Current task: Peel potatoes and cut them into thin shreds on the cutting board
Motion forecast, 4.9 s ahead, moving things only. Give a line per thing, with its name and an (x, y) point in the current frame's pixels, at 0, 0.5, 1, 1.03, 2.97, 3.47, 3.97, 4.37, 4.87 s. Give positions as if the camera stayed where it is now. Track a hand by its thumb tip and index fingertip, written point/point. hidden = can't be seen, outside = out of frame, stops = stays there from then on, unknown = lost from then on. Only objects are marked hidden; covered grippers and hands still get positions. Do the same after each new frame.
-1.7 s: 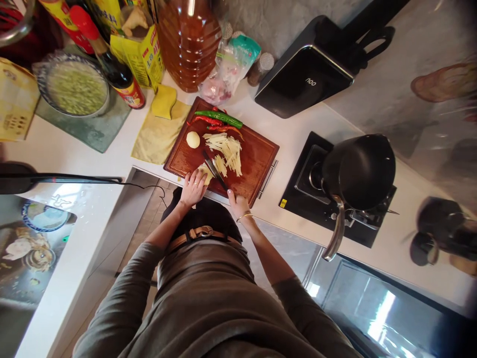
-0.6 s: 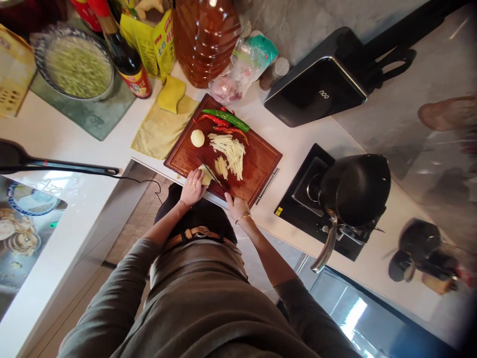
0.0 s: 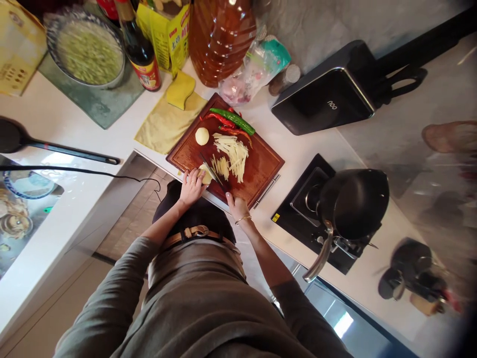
black kitchen cleaver: (215, 175) (218, 169) (208, 173) (210, 172) hidden (225, 162) (221, 171) (218, 178) (218, 182)
oblong peeled potato piece: (204, 175) (205, 175) (204, 175) (205, 175) (201, 177) (185, 164) (191, 154) stops
left hand: (206, 185)/(204, 172) (207, 185)/(204, 171) (208, 185)/(204, 172) (208, 185)/(204, 172) (205, 182)/(201, 171) (193, 165)/(184, 158) (195, 163)/(188, 156) (209, 177)/(201, 169) (208, 173)/(208, 182)

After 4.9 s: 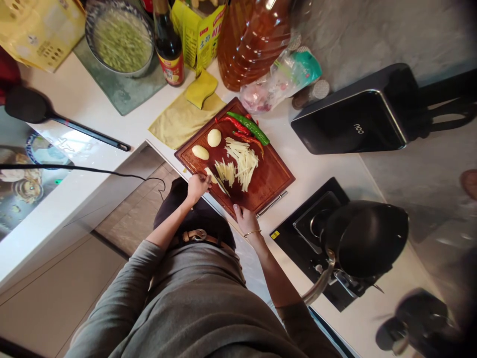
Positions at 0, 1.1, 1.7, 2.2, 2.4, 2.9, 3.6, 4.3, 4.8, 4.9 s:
right hand: (234, 205)/(232, 207) (232, 203)/(231, 206) (234, 200)/(229, 210) (231, 204)/(231, 210) (229, 203)/(231, 209) (233, 200)/(230, 210) (227, 197)/(227, 203) (228, 200)/(229, 207) stops

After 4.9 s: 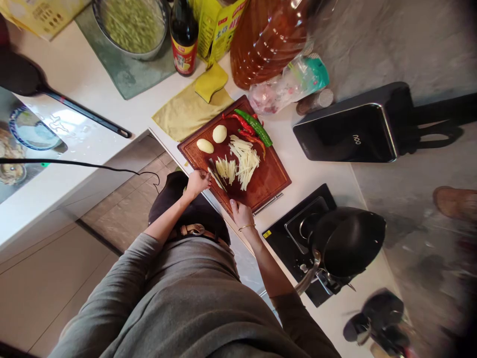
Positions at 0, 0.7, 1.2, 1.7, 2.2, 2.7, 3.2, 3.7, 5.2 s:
black kitchen cleaver: (219, 180) (218, 181) (218, 179) (235, 172) (256, 175) (272, 175) (265, 176) (243, 172) (226, 179)
oblong peeled potato piece: (205, 146) (205, 146) (205, 146) (205, 146) (205, 146) (205, 146) (205, 146) (205, 146) (211, 162)
small bunch of potato shreds: (227, 169) (227, 169) (227, 169) (226, 167) (246, 163) (247, 163) (244, 160) (240, 170) (240, 170)
left hand: (212, 174)/(210, 181) (211, 174)/(210, 181) (211, 175)/(210, 181) (216, 168)/(212, 171) (248, 163)/(244, 154) (241, 178)/(252, 165) (249, 175)/(259, 159) (242, 175)/(236, 166) (214, 164)/(205, 166)
right hand: (230, 199)/(230, 205) (229, 197)/(227, 207) (227, 197)/(227, 202) (243, 195)/(234, 209) (260, 195)/(244, 206) (271, 195)/(252, 203) (265, 196)/(246, 206) (243, 197)/(246, 199) (235, 200)/(227, 207)

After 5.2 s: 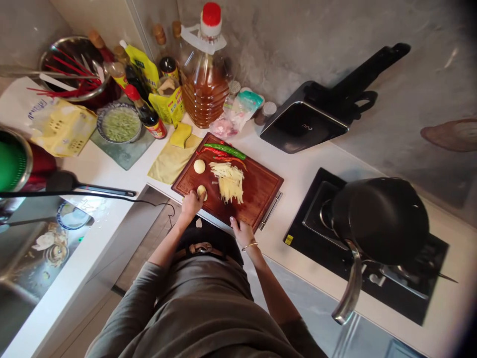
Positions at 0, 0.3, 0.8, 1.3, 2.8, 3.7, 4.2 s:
left hand: (204, 193)/(199, 197) (207, 196)/(208, 207) stops

